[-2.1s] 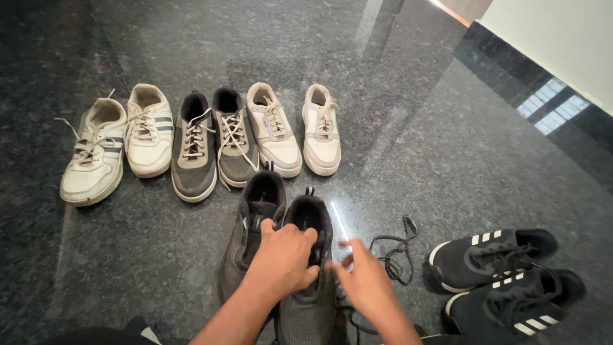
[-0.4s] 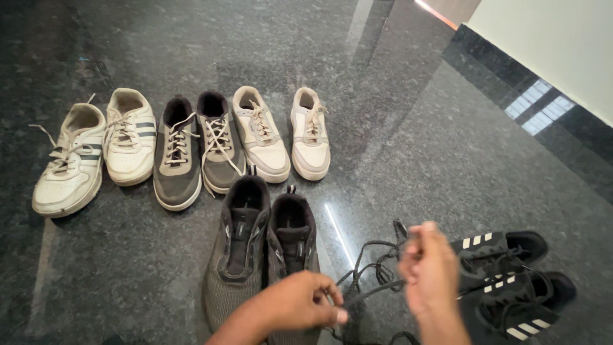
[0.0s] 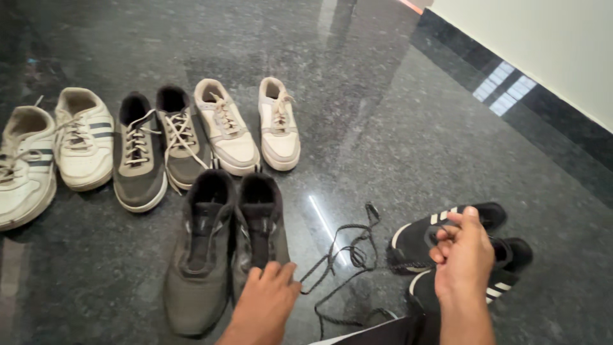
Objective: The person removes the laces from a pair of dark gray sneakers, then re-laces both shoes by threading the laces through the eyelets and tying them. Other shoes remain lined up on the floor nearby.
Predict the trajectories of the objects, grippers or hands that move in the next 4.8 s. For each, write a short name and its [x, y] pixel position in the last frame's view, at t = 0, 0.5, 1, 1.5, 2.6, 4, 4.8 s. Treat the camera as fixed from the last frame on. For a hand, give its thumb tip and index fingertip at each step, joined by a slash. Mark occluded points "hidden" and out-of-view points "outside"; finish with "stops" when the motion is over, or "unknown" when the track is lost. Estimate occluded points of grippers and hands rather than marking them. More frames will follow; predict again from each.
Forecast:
black shoelace: [374, 270] [348, 294] [318, 295] [290, 257] [266, 283] [174, 247] [229, 266]
left hand: [280, 312]/[297, 291] [323, 274]/[327, 272] [303, 267]/[308, 258] [282, 255]/[289, 251] [259, 292]/[257, 298] outside [72, 229]/[102, 223]
right hand: [469, 213]/[451, 218] [370, 252]/[361, 253] [314, 263]/[314, 256] [288, 266]/[289, 253] [267, 289]/[262, 305] [387, 289]/[388, 271] [369, 315]/[365, 323]

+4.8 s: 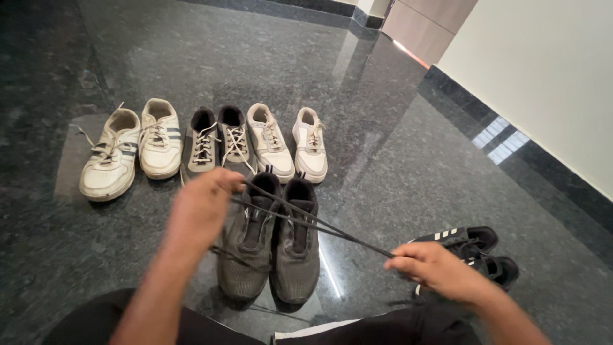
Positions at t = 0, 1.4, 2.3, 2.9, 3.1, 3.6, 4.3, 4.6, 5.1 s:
black shoelace: [306, 220] [318, 258] [309, 278] [270, 299] [279, 303] [295, 310] [303, 275] [283, 308] [287, 306]
left hand: [233, 177]/[240, 180] [323, 253]/[316, 251] [328, 272]/[326, 276] [294, 257]/[303, 253] [298, 261]/[310, 258] [293, 298]/[290, 258] [299, 232]/[308, 240] [257, 195]/[262, 192] [273, 249]/[278, 247]
right hand: [395, 264]/[390, 273] [313, 258]/[309, 250] [382, 246]/[372, 250] [402, 269]/[394, 263] [374, 280]/[373, 252] [394, 226]/[381, 234] [301, 294]/[304, 313] [317, 295]/[316, 304] [317, 280]/[318, 273]

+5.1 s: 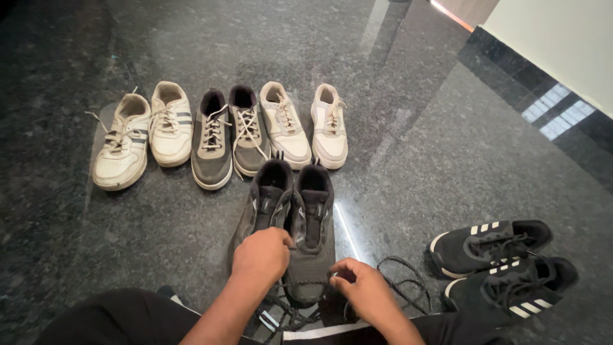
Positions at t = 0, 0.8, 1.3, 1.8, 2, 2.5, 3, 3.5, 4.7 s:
dark gray sneaker: [311, 235] [310, 217] [313, 215] [317, 223] [318, 227] [321, 250] [325, 251] [325, 243] [327, 242]
black shoelace: [297, 311] [290, 251] [297, 243] [301, 253] [290, 304] [286, 319] [294, 321] stops
left hand: [283, 248]/[289, 245] [289, 239]/[286, 237] [291, 242]/[286, 241] [295, 247]/[289, 245] [293, 246]/[287, 245] [294, 251]/[292, 248] [296, 259]/[288, 258] [294, 256]/[289, 254] [291, 249]/[289, 243]
right hand: [332, 282]/[334, 273] [312, 246]/[309, 239] [312, 244]/[309, 238] [309, 252]/[307, 241] [310, 251]/[305, 239] [311, 250]/[307, 241] [305, 251]/[306, 249] [308, 246]/[302, 241] [306, 256]/[301, 248]

